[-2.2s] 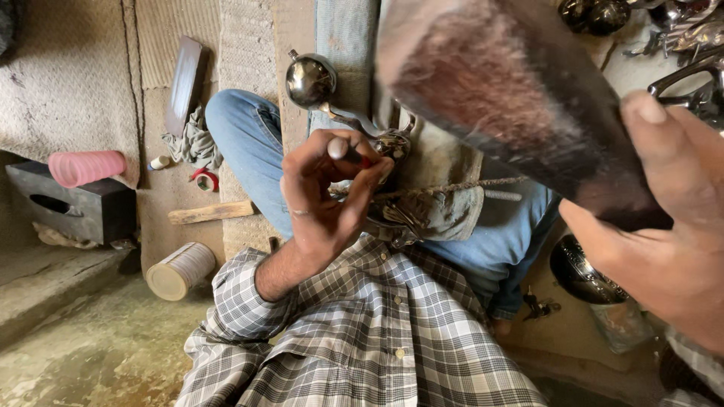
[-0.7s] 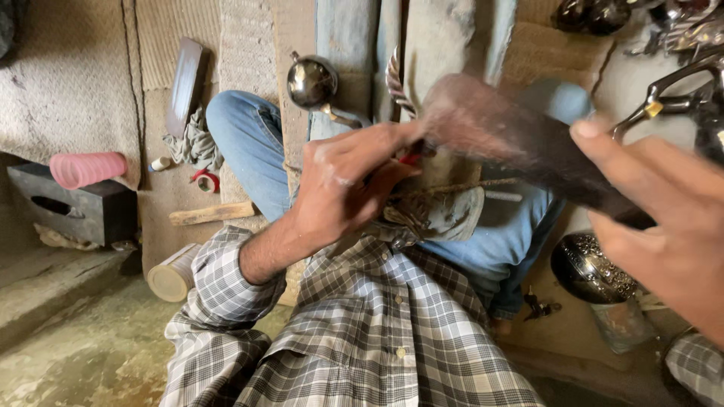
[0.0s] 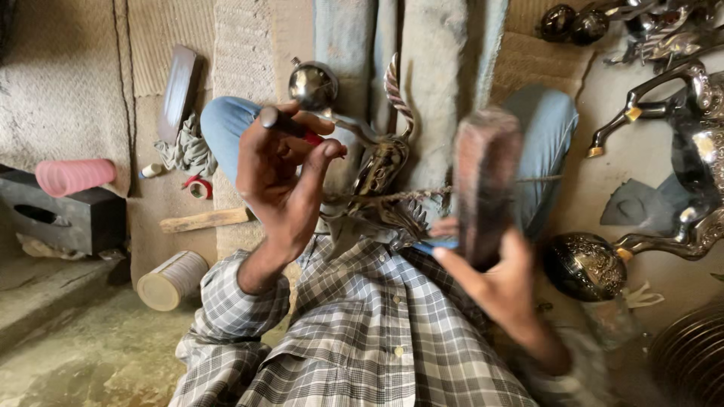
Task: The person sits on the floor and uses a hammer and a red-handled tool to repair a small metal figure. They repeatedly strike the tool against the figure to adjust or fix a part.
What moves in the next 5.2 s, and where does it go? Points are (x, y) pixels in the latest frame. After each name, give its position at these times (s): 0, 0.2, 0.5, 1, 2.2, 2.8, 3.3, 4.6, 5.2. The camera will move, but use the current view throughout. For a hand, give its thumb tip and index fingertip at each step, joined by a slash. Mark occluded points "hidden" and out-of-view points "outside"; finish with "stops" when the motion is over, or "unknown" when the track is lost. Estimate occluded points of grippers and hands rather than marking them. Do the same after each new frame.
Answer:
dark wooden bar mallet: (484, 192) (477, 205) (509, 222) (553, 218) outside (718, 94) (593, 105) (598, 121) (680, 149)
red-handled chisel: (303, 132) (304, 126) (351, 122) (405, 124) (455, 141) (457, 141) (442, 147) (453, 146) (482, 161)
small metal horse figure on a ball: (382, 167) (382, 173) (407, 191) (419, 181) (432, 181) stops
left hand: (334, 142)/(296, 102) (330, 139)/(290, 105) (370, 130)/(332, 89) (414, 128)/(404, 91) (462, 156)/(466, 96) (457, 160)/(466, 94) (450, 164)/(438, 111) (457, 166)/(463, 115) (461, 162)/(507, 133)
right hand: (447, 248)/(461, 220) (426, 253)/(448, 220) (438, 265)/(469, 236) (461, 252)/(500, 225) (635, 206)/(702, 171) (673, 207)/(671, 160) (685, 168)/(637, 71) (660, 197)/(651, 112) (602, 230)/(637, 172)

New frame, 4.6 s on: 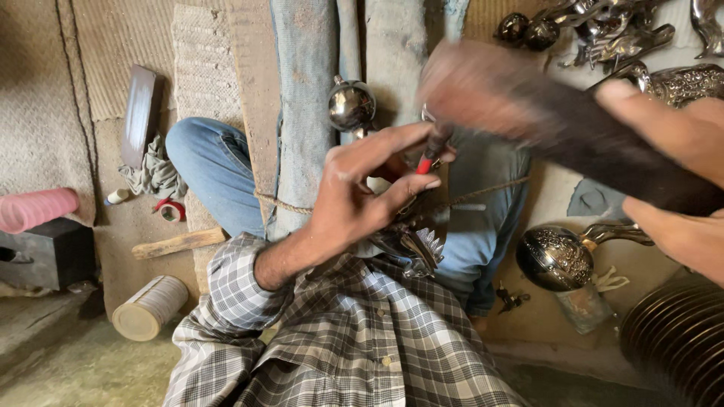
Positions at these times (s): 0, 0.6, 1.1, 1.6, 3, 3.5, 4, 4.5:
dark wooden bar mallet: (566, 127) (644, 150) (542, 235) (530, 266) (610, 153) (536, 154) (564, 155) (627, 200)
red-handled chisel: (427, 162) (457, 174) (464, 211) (452, 228) (432, 169) (416, 171) (421, 181) (417, 173)
left hand: (432, 180)/(434, 130) (436, 175)/(479, 147) (431, 196)/(499, 202) (426, 216)/(486, 226) (426, 170)/(451, 139) (413, 184)/(423, 142) (419, 188)/(435, 156) (417, 185)/(430, 151)
right hand: (629, 197)/(615, 118) (578, 230)/(606, 173) (519, 248)/(555, 241) (513, 258)/(566, 253) (572, 214)/(613, 162) (587, 204)/(592, 140) (579, 209)/(618, 158) (571, 229)/(581, 232)

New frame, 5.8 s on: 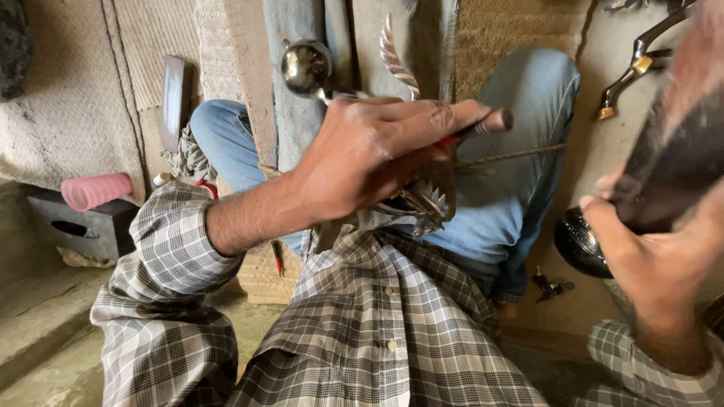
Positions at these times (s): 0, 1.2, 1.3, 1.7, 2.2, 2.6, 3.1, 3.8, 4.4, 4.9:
dark wooden bar mallet: (677, 141) (526, 163) (555, 169) (536, 182) (545, 186) (505, 194) (509, 159) (537, 218) (650, 270) (615, 243)
red-handled chisel: (455, 138) (452, 139) (449, 142) (439, 143) (435, 158) (437, 163) (225, 108) (320, 76) (359, 130) (343, 82)
small metal horse figure on a ball: (390, 187) (390, 187) (390, 187) (390, 187) (390, 187) (390, 187) (345, 163) (381, 183) (390, 172) (390, 172)
left hand: (446, 150)/(481, 108) (411, 133)/(449, 121) (412, 138)/(437, 132) (431, 151)/(472, 131) (421, 154)/(458, 148) (425, 153)/(471, 140) (230, 112)/(219, 74) (320, 96)/(315, 44) (363, 147)/(363, 96) (361, 102)/(343, 42)
right hand: (594, 196)/(648, 156) (499, 222)/(559, 160) (496, 221)/(557, 160) (484, 226)/(520, 181) (482, 228)/(536, 182) (472, 237)/(516, 188) (437, 213)/(482, 172) (435, 247)/(491, 229) (529, 246)/(606, 225) (497, 234)/(550, 212)

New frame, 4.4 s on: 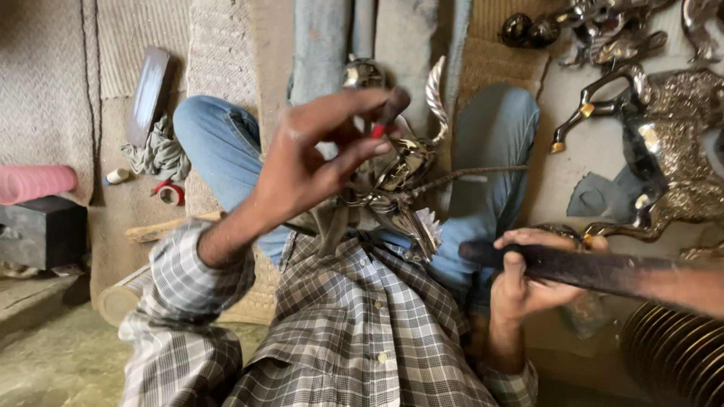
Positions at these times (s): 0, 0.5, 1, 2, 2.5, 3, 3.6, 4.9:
dark wooden bar mallet: (605, 271) (572, 254) (476, 201) (499, 178) (499, 178) (499, 178) hidden hidden
red-handled chisel: (380, 128) (378, 80) (269, 53) (561, 224) (482, 183) (546, 202) (455, 185) (465, 182)
small metal horse figure on a ball: (402, 172) (402, 172) (402, 172) (402, 172) (380, 153) (386, 157) (368, 136) (404, 156)
left hand: (380, 145)/(391, 96) (388, 101)/(387, 42) (294, 72)/(267, 21) (442, 256)/(466, 247) (425, 266)/(429, 262) (403, 266)/(406, 259) (376, 249)/(382, 251) (452, 266)/(434, 254)
right hand: (510, 250)/(571, 233) (476, 243)/(521, 225) (435, 239)/(491, 211) (547, 220)/(602, 203) (451, 176)/(499, 171) (520, 185)/(556, 193) (443, 180)/(471, 186) (424, 162)/(434, 171)

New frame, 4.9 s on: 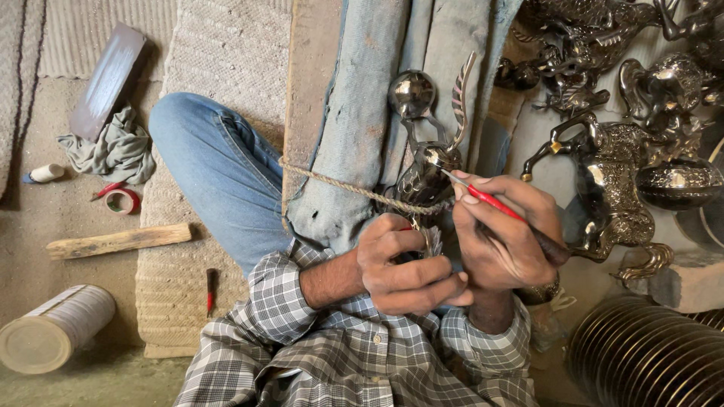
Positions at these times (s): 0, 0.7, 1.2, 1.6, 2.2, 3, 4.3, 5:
red-handled chisel: (500, 208) (500, 213) (498, 218) (495, 225) (503, 211) (501, 218) (486, 202) (475, 185)
small metal horse figure on a ball: (425, 179) (424, 180) (425, 181) (425, 180) (427, 180) (428, 182) (395, 173) (392, 172)
left hand: (476, 289)/(462, 277) (471, 295)/(463, 281) (472, 296)/(463, 285) (471, 294)/(464, 284) (474, 295)/(466, 284) (471, 297)/(465, 286) (404, 290)/(373, 275) (410, 283)/(375, 269)
right hand: (454, 186)/(472, 195) (452, 190)/(469, 200) (445, 202)/(465, 208) (437, 201)/(456, 201) (451, 189)/(471, 198) (445, 197)/(465, 204) (447, 189)/(463, 198) (423, 181)/(440, 181)

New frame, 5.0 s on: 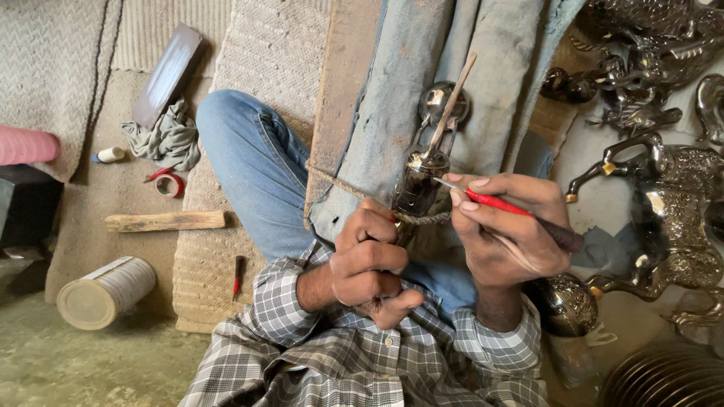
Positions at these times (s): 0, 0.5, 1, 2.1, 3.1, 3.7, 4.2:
red-handled chisel: (507, 207) (504, 220) (500, 228) (504, 211) (525, 292) (511, 285) (514, 289)
small metal horse figure on a ball: (421, 183) (419, 183) (419, 183) (420, 182) (472, 198) (481, 200) (481, 198)
left hand: (426, 301)/(392, 282) (429, 300)/(394, 282) (428, 302)/(395, 282) (426, 301)/(393, 283) (479, 371)/(486, 291) (441, 131)/(460, 117) (432, 139)/(456, 125)
right hand: (450, 197)/(468, 199) (448, 200)/(464, 196) (458, 212)/(492, 198) (455, 199)/(468, 211) (531, 291)/(525, 264) (491, 262)/(499, 240) (492, 254)/(498, 244)

